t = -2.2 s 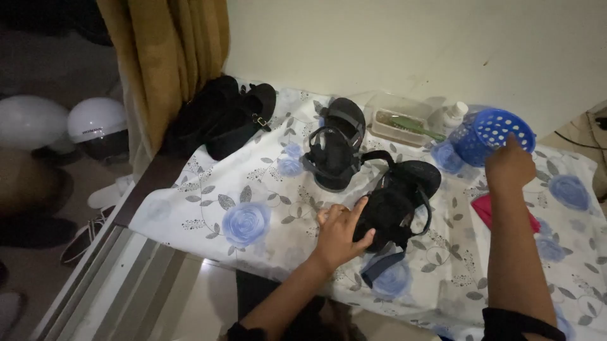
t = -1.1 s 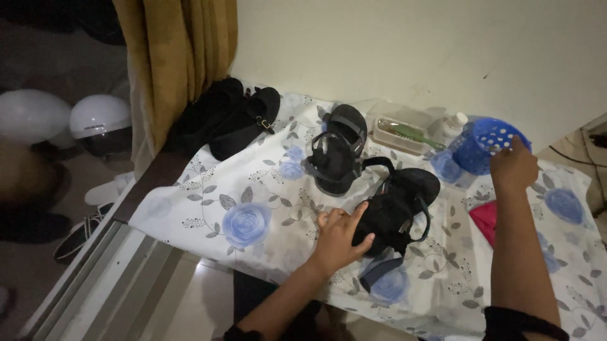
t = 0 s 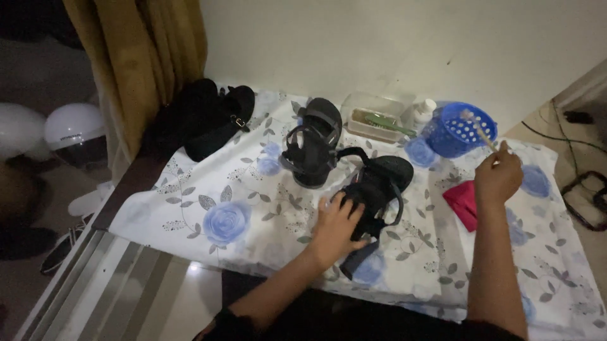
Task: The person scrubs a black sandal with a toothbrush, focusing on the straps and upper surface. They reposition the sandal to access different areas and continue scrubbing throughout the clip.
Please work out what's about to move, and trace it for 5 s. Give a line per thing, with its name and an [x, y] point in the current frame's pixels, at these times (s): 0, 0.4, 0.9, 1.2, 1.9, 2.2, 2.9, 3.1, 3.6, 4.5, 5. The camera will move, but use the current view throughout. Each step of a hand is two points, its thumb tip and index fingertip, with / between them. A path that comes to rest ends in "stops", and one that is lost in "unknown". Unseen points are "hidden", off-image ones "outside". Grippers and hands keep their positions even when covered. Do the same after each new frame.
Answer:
black strappy sandal: [374, 197] [372, 201] [366, 195] [364, 194] [376, 189] [374, 196] [364, 208] [358, 212] [356, 209] [346, 215] [344, 220]
white and yellow toothbrush: [485, 138] [408, 123] [397, 116] [393, 121] [408, 127] [405, 135] [407, 209] [394, 208] [392, 203] [394, 228] [391, 228]
left hand: [370, 243]/[363, 204] [357, 246]/[341, 230] [353, 244]/[345, 224] [351, 242]/[344, 224] [367, 213]/[357, 200] [357, 190]/[353, 171] [356, 219]/[364, 189] [384, 196]/[380, 179] [375, 206]/[367, 193] [350, 239]/[363, 208] [357, 235]/[361, 213]
right hand: [499, 156]/[488, 162] [418, 143]/[415, 123] [408, 143]/[404, 124] [405, 138]/[400, 135] [418, 156]/[418, 137] [412, 160]/[413, 144] [415, 233]/[417, 224] [399, 233]/[400, 214] [389, 226]/[393, 202] [401, 237]/[399, 238] [391, 240]/[400, 252]

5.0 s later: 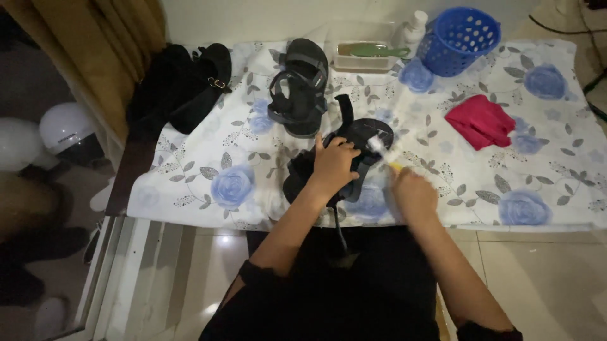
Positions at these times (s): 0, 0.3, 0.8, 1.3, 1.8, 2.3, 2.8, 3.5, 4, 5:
white and yellow toothbrush: [391, 162] [392, 160] [386, 148] [389, 164] [383, 146] [395, 133] [406, 143] [374, 130] [376, 133] [392, 163]
left hand: [357, 175]/[358, 153] [358, 172]/[354, 154] [363, 170]/[357, 154] [359, 161]/[357, 153] [360, 164]/[358, 154] [354, 168]/[357, 155] stops
right hand: [391, 173]/[403, 184] [396, 171]/[406, 182] [388, 157]/[395, 171] [392, 171]/[399, 183] [389, 153]/[395, 165] [400, 134]/[411, 144] [415, 151]/[424, 153] [378, 136]/[388, 144] [386, 144]/[386, 147] [394, 167]/[402, 180]

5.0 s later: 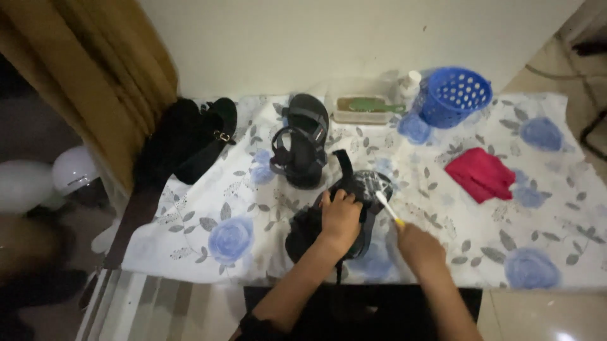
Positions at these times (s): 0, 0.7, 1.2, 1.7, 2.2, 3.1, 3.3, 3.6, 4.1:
white and yellow toothbrush: [395, 217] [390, 205] [402, 202] [397, 207] [391, 218] [396, 188] [379, 192] [386, 183] [368, 198]
right hand: [397, 223]/[405, 234] [394, 213]/[400, 226] [405, 206]/[412, 215] [397, 215]/[409, 228] [392, 226]/[402, 237] [395, 198]/[408, 209] [381, 199]/[392, 209] [389, 187]/[402, 199] [367, 203]/[380, 217]

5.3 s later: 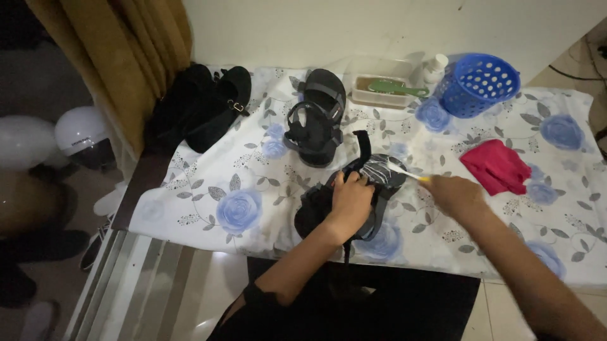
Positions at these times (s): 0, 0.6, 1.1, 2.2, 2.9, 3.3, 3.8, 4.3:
white and yellow toothbrush: [417, 177] [425, 182] [429, 186] [409, 191] [390, 179] [388, 182] [403, 170] [378, 176]
right hand: [417, 180]/[432, 188] [427, 187]/[442, 193] [431, 192]/[445, 199] [410, 192]/[423, 205] [393, 185]/[404, 190] [396, 188]/[407, 191] [408, 175]/[422, 184] [382, 180]/[392, 191]

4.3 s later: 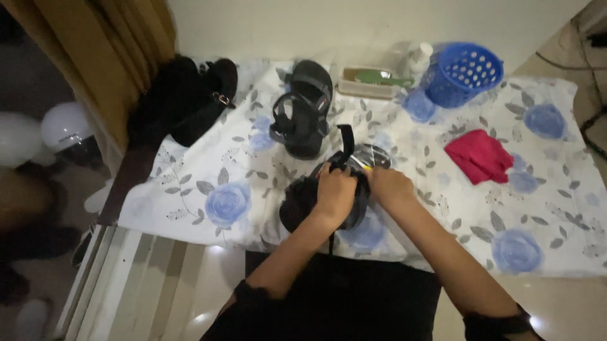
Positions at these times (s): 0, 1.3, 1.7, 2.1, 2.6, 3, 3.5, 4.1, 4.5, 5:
white and yellow toothbrush: [364, 167] [377, 196] [416, 187] [410, 191] [393, 192] [397, 189] [403, 192] [382, 208] [384, 210] [391, 191]
right hand: [368, 171]/[378, 181] [379, 201]/[389, 212] [412, 195]/[423, 210] [409, 199]/[419, 213] [395, 206]/[402, 213] [395, 202]/[400, 212] [404, 202]/[413, 214] [384, 213]/[392, 227] [386, 218]/[391, 233] [389, 196]/[395, 211]

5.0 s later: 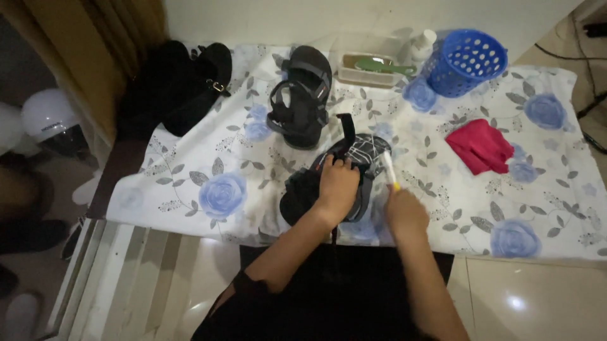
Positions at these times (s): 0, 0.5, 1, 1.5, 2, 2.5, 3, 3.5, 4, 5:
white and yellow toothbrush: [394, 181] [391, 171] [406, 146] [388, 150] [411, 140] [392, 147] [401, 138] [394, 147] [401, 145] [385, 144]
right hand: [392, 186]/[398, 201] [394, 189]/[407, 182] [417, 139]/[427, 142] [394, 143]/[404, 143] [418, 129]/[437, 135] [400, 139]/[410, 143] [409, 134]/[416, 131] [402, 139]/[411, 140] [408, 132]/[425, 145] [410, 158]/[389, 144]

